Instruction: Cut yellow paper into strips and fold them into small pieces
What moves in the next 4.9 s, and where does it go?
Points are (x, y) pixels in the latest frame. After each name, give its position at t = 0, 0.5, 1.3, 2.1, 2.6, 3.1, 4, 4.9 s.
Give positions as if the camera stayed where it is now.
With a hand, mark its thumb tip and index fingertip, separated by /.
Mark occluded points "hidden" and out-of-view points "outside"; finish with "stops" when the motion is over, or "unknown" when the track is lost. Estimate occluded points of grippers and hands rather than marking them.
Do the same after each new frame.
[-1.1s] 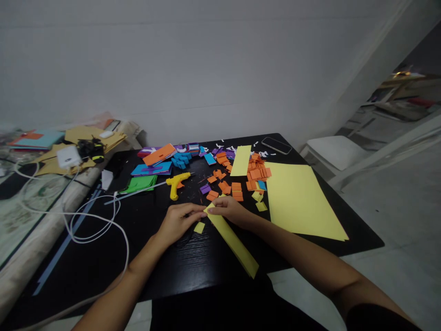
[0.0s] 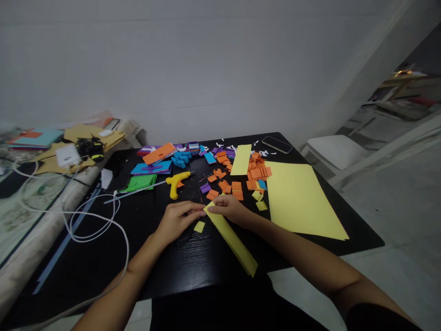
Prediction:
left hand: (204, 213)/(206, 208) (204, 213)/(207, 210) (204, 215)/(208, 209) (204, 214)/(207, 209) (204, 214)/(207, 209) (204, 214)/(207, 210) (204, 214)/(207, 210) (203, 209)/(202, 216)

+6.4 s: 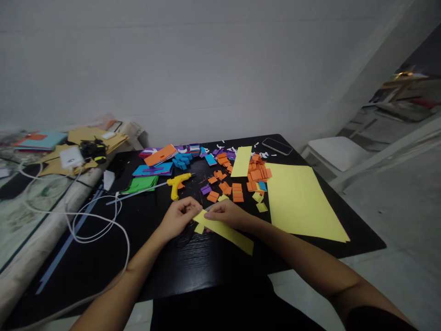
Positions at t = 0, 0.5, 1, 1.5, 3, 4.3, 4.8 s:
long folded yellow paper strip: (224, 231) (216, 222) (212, 225) (215, 223) (214, 227) stops
left hand: (202, 207)/(200, 213) (195, 208)/(194, 213) (199, 216)/(195, 223) (196, 218)/(194, 226) (202, 225)/(205, 225) (201, 226)/(205, 228) (201, 237)/(212, 231)
right hand: (204, 216)/(206, 226) (211, 219)/(214, 229) (216, 223)/(221, 228) (232, 219)/(230, 219) (219, 221)/(216, 221) (221, 221)/(219, 223) (222, 231)/(214, 232)

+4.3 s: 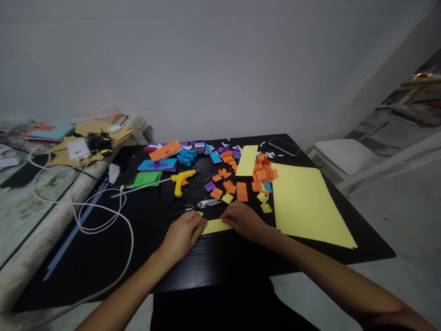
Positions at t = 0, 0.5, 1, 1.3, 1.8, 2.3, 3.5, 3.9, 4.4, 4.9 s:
left hand: (204, 224)/(208, 225) (204, 235)/(215, 228) (210, 247)/(217, 227) (212, 246)/(218, 228) (215, 248)/(222, 229) (190, 254)/(193, 237) (192, 254)/(192, 237) (192, 254)/(192, 238) (192, 253)/(192, 237) (189, 246)/(191, 236)
right hand: (224, 220)/(222, 221) (225, 229)/(217, 230) (252, 238)/(235, 228) (260, 233)/(246, 225) (236, 239)/(223, 226) (235, 238)/(223, 225) (240, 224)/(241, 230) (197, 235)/(200, 234) (227, 227)/(232, 234) (252, 219)/(258, 227)

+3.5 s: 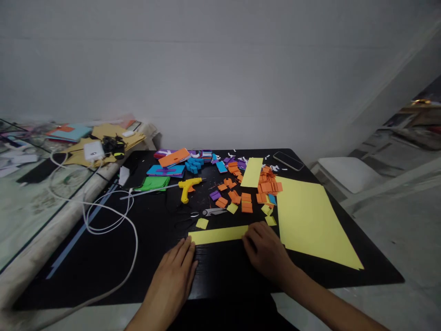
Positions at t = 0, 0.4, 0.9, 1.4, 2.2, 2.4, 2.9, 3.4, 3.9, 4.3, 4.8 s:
left hand: (197, 262)/(197, 244) (196, 262)/(197, 245) (197, 262)/(197, 244) (194, 253)/(196, 243) (212, 238)/(210, 243) (206, 239)/(203, 245) (187, 241)/(183, 250) (191, 228)/(186, 239) (189, 199)/(193, 208) (187, 207)/(189, 214) (198, 198)/(187, 216)
right hand: (245, 235)/(245, 241) (202, 243)/(205, 242) (231, 237)/(236, 244) (257, 230)/(263, 239) (230, 238)/(229, 238) (230, 238)/(229, 238) (231, 238)/(230, 239) (222, 244)/(217, 232) (226, 241)/(216, 229) (225, 241)/(218, 232) (224, 242)/(220, 232)

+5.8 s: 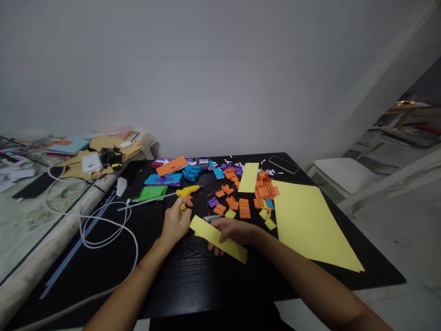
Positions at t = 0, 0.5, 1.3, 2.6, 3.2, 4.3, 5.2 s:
right hand: (220, 244)/(211, 237) (222, 241)/(211, 235) (214, 231)/(209, 232) (209, 222)/(211, 224) (210, 230)/(210, 225) (206, 227)/(212, 223) (208, 224)/(214, 216)

